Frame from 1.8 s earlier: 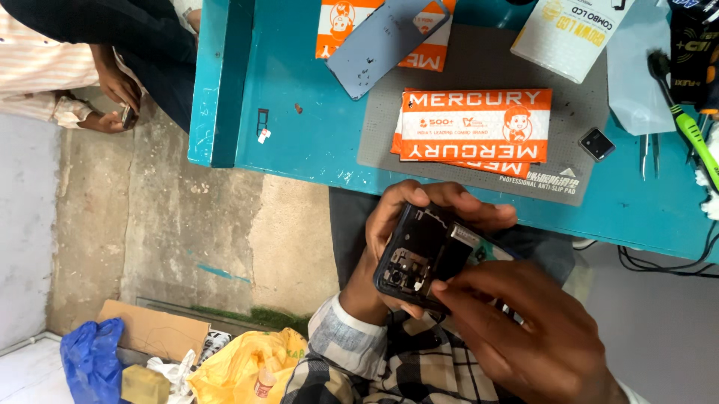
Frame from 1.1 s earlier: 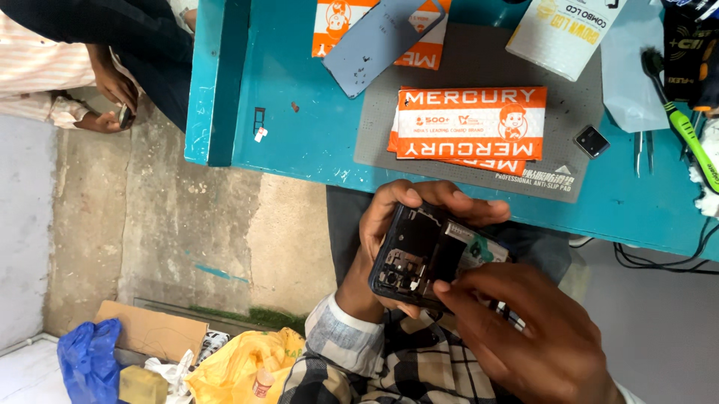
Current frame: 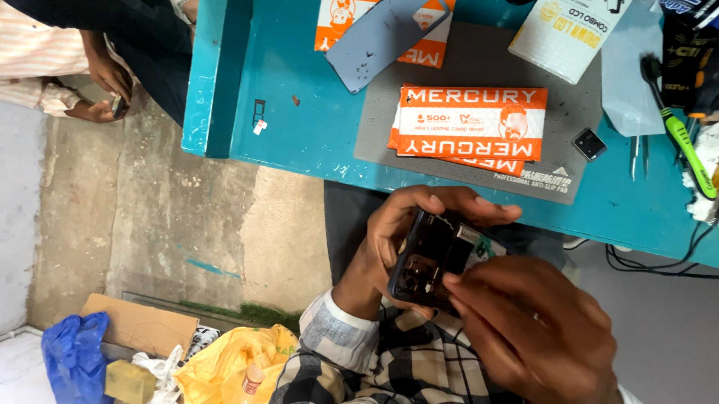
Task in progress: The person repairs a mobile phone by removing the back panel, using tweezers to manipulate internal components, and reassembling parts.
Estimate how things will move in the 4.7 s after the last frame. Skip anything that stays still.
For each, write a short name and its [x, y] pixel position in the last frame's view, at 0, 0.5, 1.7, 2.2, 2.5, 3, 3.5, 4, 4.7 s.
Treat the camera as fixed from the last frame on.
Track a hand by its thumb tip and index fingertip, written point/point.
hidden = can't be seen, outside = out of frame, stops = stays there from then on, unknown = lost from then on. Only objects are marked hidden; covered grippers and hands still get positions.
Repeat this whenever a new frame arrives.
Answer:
black phone with exposed internals: [443, 260] [436, 254] [455, 244] [454, 239] [450, 254] [452, 295] [455, 301] [455, 301] [461, 299]
left hand: [423, 320]/[438, 211] [431, 318]/[450, 206] [466, 276]/[468, 179] [472, 269]/[458, 171] [473, 282]/[449, 192] [466, 329]/[447, 246] [467, 331]/[449, 250] [468, 332]/[449, 251] [476, 327]/[457, 254]
right hand: [452, 299]/[453, 279] [441, 290]/[444, 268] [473, 260]/[476, 227] [478, 250]/[489, 230] [484, 265]/[490, 249] [483, 316]/[483, 303] [489, 323]/[485, 307] [491, 321]/[484, 309] [490, 316]/[499, 320]

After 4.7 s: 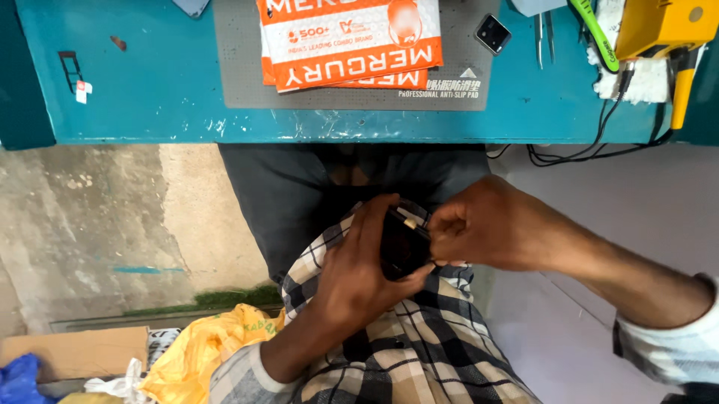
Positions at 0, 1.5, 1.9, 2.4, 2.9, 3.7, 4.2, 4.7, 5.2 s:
black phone with exposed internals: [404, 242] [364, 216] [373, 211] [394, 243] [386, 257] [389, 233] [392, 237] [373, 251] [386, 273]
metal tweezers: [544, 25] [544, 25] [544, 25] [544, 25] [544, 25] [544, 25] [544, 25] [544, 25] [551, 45]
left hand: [426, 267]/[388, 195] [394, 215]/[333, 144] [417, 207]/[354, 109] [415, 267]/[360, 128] [412, 295]/[378, 145] [396, 287]/[373, 109] [423, 287]/[366, 102] [398, 310]/[348, 117] [403, 310]/[352, 144]
right hand: [437, 252]/[449, 252] [393, 204]/[374, 194] [403, 207]/[379, 198] [415, 275]/[405, 217] [394, 296]/[400, 241] [390, 290]/[409, 247] [416, 256]/[429, 240] [409, 278]/[412, 261] [574, 49]/[597, 44]

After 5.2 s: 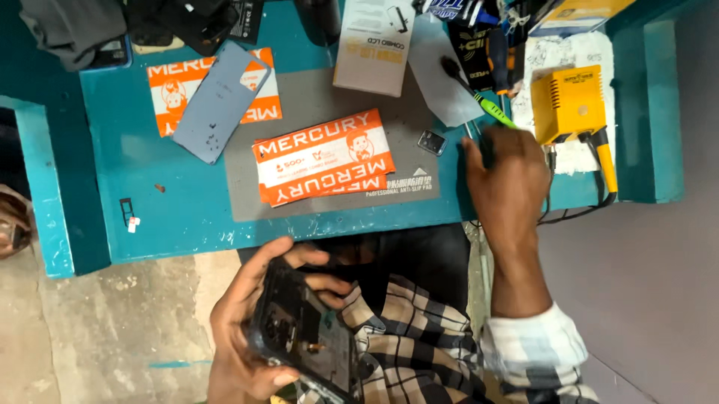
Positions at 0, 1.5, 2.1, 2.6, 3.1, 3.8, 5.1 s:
black phone with exposed internals: [306, 334] [292, 287] [288, 311] [268, 341] [269, 336] [260, 358] [271, 361]
metal tweezers: [472, 131] [374, 291] [368, 325] [373, 365] [369, 370] [357, 368] [368, 368]
left hand: [300, 361]/[291, 236] [309, 310]/[261, 207] [300, 364]/[270, 251] [258, 396]/[225, 324] outside/[223, 304] outside/[223, 313] outside/[237, 318]
right hand: [471, 139]/[486, 134] [376, 297]/[379, 276] [385, 339]/[383, 312] [390, 383]/[380, 351] [396, 393]/[377, 353] [374, 385]/[365, 353] [380, 381]/[371, 350]

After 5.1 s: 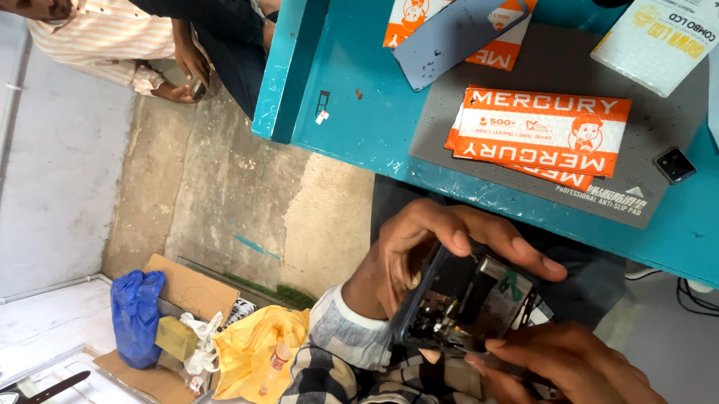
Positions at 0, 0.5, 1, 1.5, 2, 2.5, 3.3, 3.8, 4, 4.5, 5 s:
black phone with exposed internals: [467, 301] [465, 297] [458, 301] [454, 299] [454, 300] [452, 302] [455, 303] [450, 291] [435, 280] [481, 266] [483, 250]
metal tweezers: [494, 358] [499, 359] [498, 359] [495, 354] [495, 354] [494, 364] [492, 363] [608, 306] [660, 244] outside [713, 184]
left hand: [435, 357]/[463, 245] [436, 357]/[463, 246] [431, 357]/[460, 244] [430, 359]/[457, 248] [430, 360]/[460, 242] [425, 360]/[466, 242] [422, 356]/[460, 246] [420, 344]/[440, 232] [410, 334]/[419, 214] [449, 292]/[480, 189] [489, 281]/[493, 188]
right hand: [484, 375]/[499, 344] [486, 371]/[498, 338] [477, 355]/[500, 337] [478, 356]/[496, 335] [472, 352]/[498, 333] [467, 359]/[491, 339] [481, 361]/[500, 348] [591, 308]/[623, 297] [648, 237]/[677, 232] outside [480, 288]/[497, 239]

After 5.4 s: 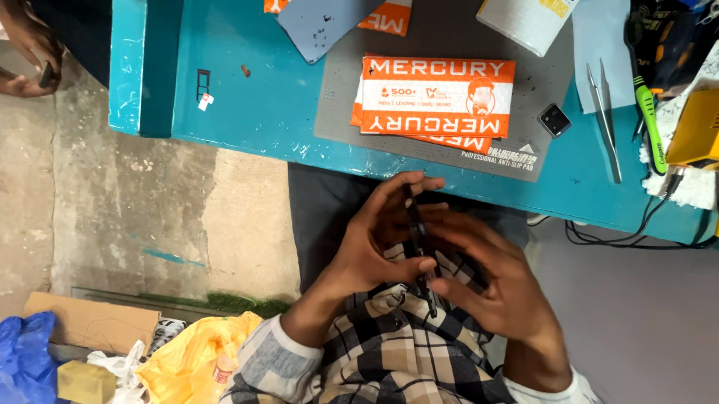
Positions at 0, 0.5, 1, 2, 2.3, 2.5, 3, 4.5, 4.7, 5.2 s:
black phone with exposed internals: [419, 247] [426, 267] [444, 276] [457, 276] [460, 279] [458, 279] [453, 266] [406, 256] [399, 261] [394, 262]
left hand: [432, 268]/[419, 171] [445, 296]/[429, 212] [459, 313]/[449, 226] [464, 310]/[452, 225] [468, 310]/[457, 224] [466, 306]/[452, 224] [465, 299]/[449, 216] [401, 268]/[391, 196] [388, 290]/[388, 201] [354, 289]/[390, 200]
right hand: [434, 279]/[432, 227] [459, 279]/[455, 256] [461, 275]/[468, 270] [448, 245]/[462, 261] [456, 247]/[465, 252] [455, 245]/[471, 252] [457, 236]/[456, 242] [401, 302]/[410, 256] [396, 330]/[408, 277] [379, 363]/[385, 294]

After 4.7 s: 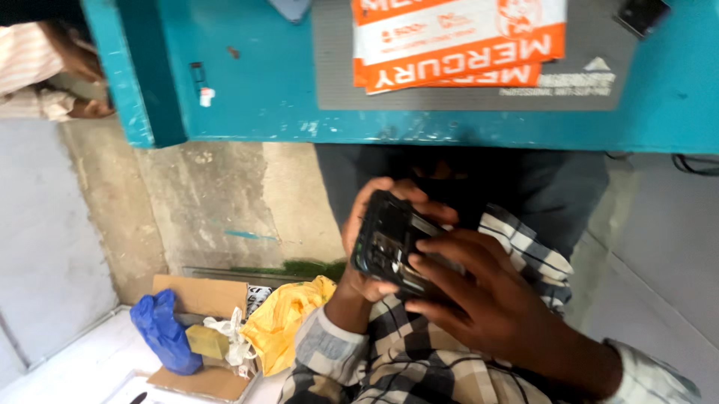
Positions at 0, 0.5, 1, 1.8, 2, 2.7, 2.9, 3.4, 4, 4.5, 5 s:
black phone with exposed internals: [407, 247] [388, 257] [386, 256] [376, 268] [372, 273] [363, 281] [362, 281] [353, 291] [362, 295] [371, 280] [371, 278]
left hand: [391, 285]/[386, 178] [343, 295]/[377, 183] [344, 283]/[390, 169] [351, 333]/[357, 150] [360, 345]/[342, 159] [361, 362]/[316, 161] [348, 358]/[317, 148] [333, 372]/[303, 138] [330, 382]/[326, 156] [358, 369]/[340, 151] [362, 369]/[338, 144]
right hand: [414, 320]/[419, 264] [384, 367]/[381, 295] [379, 342]/[376, 288] [412, 337]/[414, 294] [411, 344]/[424, 302] [405, 346]/[406, 309] [412, 346]/[410, 311] [407, 354]/[396, 316] [411, 360]/[404, 326] [419, 347]/[401, 314] [414, 340]/[408, 308]

